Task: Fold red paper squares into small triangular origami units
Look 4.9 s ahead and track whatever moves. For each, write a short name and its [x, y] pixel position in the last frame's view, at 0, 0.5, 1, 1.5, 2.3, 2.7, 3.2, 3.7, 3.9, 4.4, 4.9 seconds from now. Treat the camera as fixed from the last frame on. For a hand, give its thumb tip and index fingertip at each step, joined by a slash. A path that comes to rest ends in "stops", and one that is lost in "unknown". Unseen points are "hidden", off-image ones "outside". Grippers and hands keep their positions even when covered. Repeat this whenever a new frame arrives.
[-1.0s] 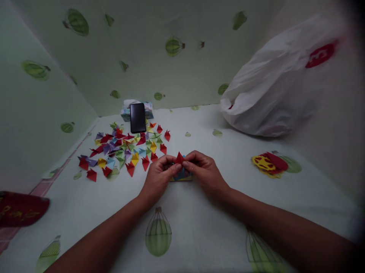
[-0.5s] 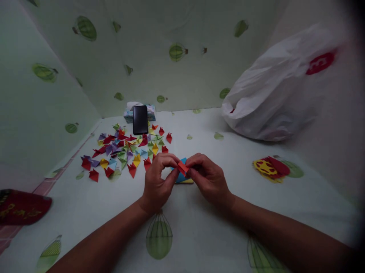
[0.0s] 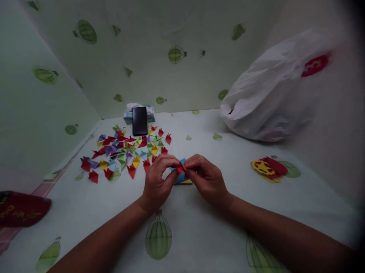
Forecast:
left hand: [178, 168]/[181, 166] [181, 168]/[182, 165] [186, 169]/[182, 169] [186, 169]/[181, 174] [180, 162]/[180, 169] [179, 163]/[178, 165] [181, 165]/[181, 167] [181, 166]/[181, 168] [179, 165]/[179, 167] [181, 164]/[181, 164] [180, 164]/[181, 164]
right hand: [186, 170]/[186, 170] [184, 169]/[183, 169] [182, 166]/[186, 168] [181, 165]/[186, 170] [186, 159]/[188, 165] [183, 163]/[185, 166] [183, 164]/[185, 164] [182, 165]/[185, 168] [182, 166]/[185, 168] [187, 166]/[186, 167] [185, 171]/[180, 170]

